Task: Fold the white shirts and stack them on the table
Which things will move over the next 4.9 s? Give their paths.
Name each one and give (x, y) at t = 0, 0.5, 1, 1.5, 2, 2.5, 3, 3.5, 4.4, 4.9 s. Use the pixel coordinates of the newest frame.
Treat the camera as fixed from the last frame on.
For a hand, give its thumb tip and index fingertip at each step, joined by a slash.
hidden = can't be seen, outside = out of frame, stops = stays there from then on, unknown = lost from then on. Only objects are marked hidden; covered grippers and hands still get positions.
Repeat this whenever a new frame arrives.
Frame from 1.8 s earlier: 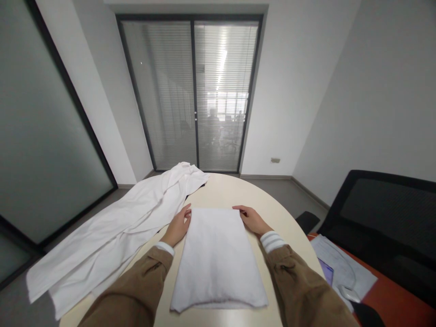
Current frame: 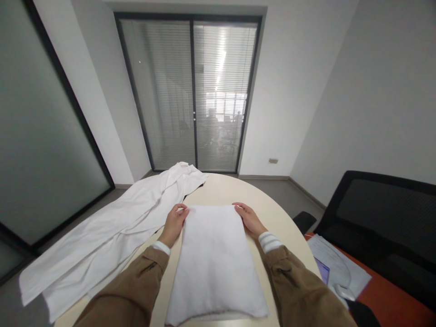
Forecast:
folded white shirt: (215, 260) (214, 252) (215, 241) (216, 240) (218, 238) (217, 236) (219, 239) (218, 239) (221, 237) (212, 238)
left hand: (190, 210)/(188, 207) (194, 210)/(193, 206) (198, 218)/(196, 210) (199, 225)/(198, 212) (197, 223)/(199, 220) (194, 215)/(197, 211) (194, 219)/(198, 215) (194, 219)/(196, 218) (213, 254)/(218, 229) (213, 252)/(215, 227)
right hand: (235, 207)/(232, 206) (232, 210)/(228, 206) (230, 222)/(229, 206) (233, 229)/(230, 207) (234, 224)/(230, 215) (234, 221)/(232, 211) (235, 220)/(235, 214) (237, 221)/(240, 222) (239, 221)/(236, 224) (211, 241)/(208, 219)

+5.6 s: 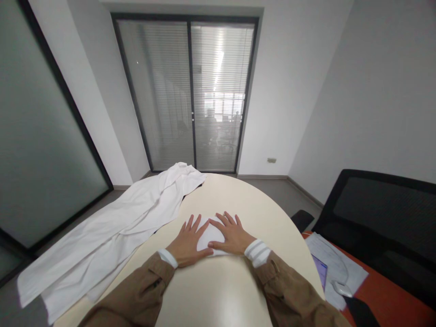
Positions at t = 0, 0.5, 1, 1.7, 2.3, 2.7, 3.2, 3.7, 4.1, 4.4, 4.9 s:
folded white shirt: (211, 236) (210, 236) (215, 239) (217, 227) (234, 207) (249, 200) (256, 197) (261, 199) stops
white collared shirt: (110, 236) (110, 236) (110, 236) (110, 236) (110, 236) (110, 236) (110, 236) (113, 236) (111, 235) (112, 234) (142, 240)
left hand: (212, 252)/(208, 221) (212, 245)/(208, 222) (209, 244)/(216, 226) (210, 244)/(205, 216) (205, 237)/(203, 218) (206, 237)/(205, 220) (206, 235)/(205, 219) (170, 211)/(164, 199) (167, 211)/(163, 199) (182, 216)/(187, 203) (221, 254)/(234, 238)
right hand: (209, 247)/(209, 220) (211, 235)/(211, 219) (217, 228)/(213, 217) (211, 240)/(205, 232) (226, 210)/(225, 207) (239, 198)/(239, 197) (247, 194)/(247, 193) (237, 199)/(236, 196) (234, 208)/(232, 207) (229, 210)/(227, 208) (220, 215)/(220, 207)

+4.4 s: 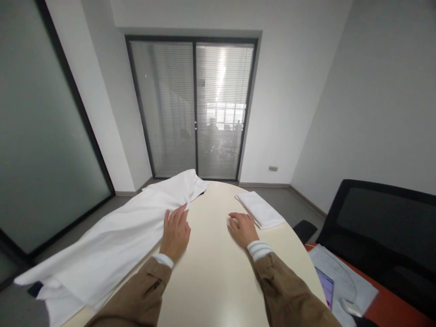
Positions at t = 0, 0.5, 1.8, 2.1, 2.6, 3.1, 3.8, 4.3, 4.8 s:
white collared shirt: (119, 240) (147, 247) (144, 257) (145, 254) (145, 255) (149, 256) (194, 251) (197, 246) (207, 242)
left hand: (185, 224)/(190, 211) (223, 263)/(236, 246) (182, 224)/(177, 209) (176, 212)/(150, 206) (204, 234)/(203, 214) (193, 230)/(202, 219) (194, 223)/(194, 223) (180, 213)/(180, 224) (196, 243)/(202, 240)
right hand: (231, 219)/(229, 216) (222, 224)/(223, 215) (230, 219)/(232, 207) (242, 210)/(237, 211) (219, 229)/(217, 229) (218, 234)/(216, 219) (245, 208)/(244, 204) (251, 207)/(246, 201) (246, 214)/(242, 200)

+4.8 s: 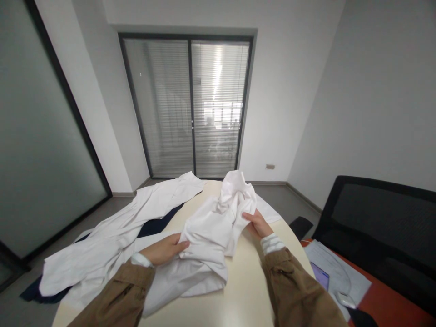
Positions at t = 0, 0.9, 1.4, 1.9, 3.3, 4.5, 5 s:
white collared shirt: (204, 241) (200, 241) (200, 243) (199, 236) (213, 227) (214, 264) (216, 264)
left hand: (193, 243)/(198, 240) (168, 212)/(169, 211) (192, 231)/(177, 210) (182, 222)/(165, 205) (168, 215)/(168, 214) (178, 315)/(181, 321) (181, 210)/(180, 203)

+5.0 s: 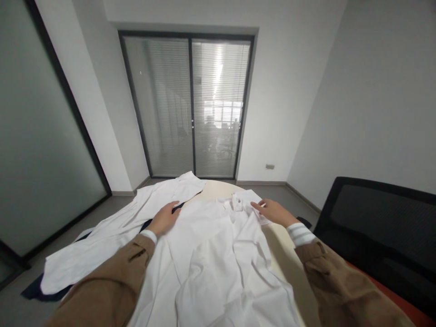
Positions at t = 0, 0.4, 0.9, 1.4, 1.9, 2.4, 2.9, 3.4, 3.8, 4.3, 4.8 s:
white collared shirt: (215, 263) (213, 255) (210, 253) (210, 253) (207, 243) (210, 243) (212, 246) (215, 252) (214, 251) (215, 251) (217, 253)
left hand: (180, 210)/(180, 203) (183, 223)/(184, 211) (184, 216)/(179, 220) (182, 208)/(183, 206) (172, 197)/(171, 197) (172, 196)/(171, 195) (190, 214)/(190, 204) (195, 238)/(195, 233) (190, 226)/(190, 231) stops
right hand: (252, 204)/(258, 208) (237, 205)/(243, 196) (231, 203)/(234, 203) (237, 201)/(239, 203) (237, 187)/(240, 190) (243, 186)/(243, 187) (248, 196)/(245, 189) (254, 225)/(255, 229) (246, 226)/(245, 221) (259, 217)/(257, 215) (262, 215)/(260, 213)

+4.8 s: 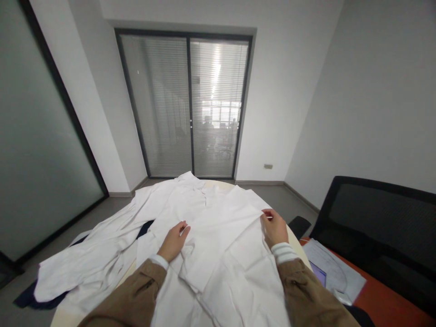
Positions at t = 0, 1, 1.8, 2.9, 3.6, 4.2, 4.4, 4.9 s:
white collared shirt: (218, 254) (216, 259) (212, 259) (204, 260) (198, 263) (203, 261) stops
left hand: (191, 227)/(189, 232) (195, 256)/(192, 225) (182, 279)/(191, 232) (159, 240)/(156, 223) (144, 248)/(150, 228) (169, 233)/(165, 230) (168, 229)/(164, 227) (159, 223)/(158, 223)
right hand: (262, 215)/(260, 213) (264, 238)/(266, 232) (258, 274)/(249, 248) (204, 246)/(201, 243) (201, 257)/(199, 245) (202, 252)/(205, 253) (207, 253)/(205, 258) (220, 236)/(219, 241)

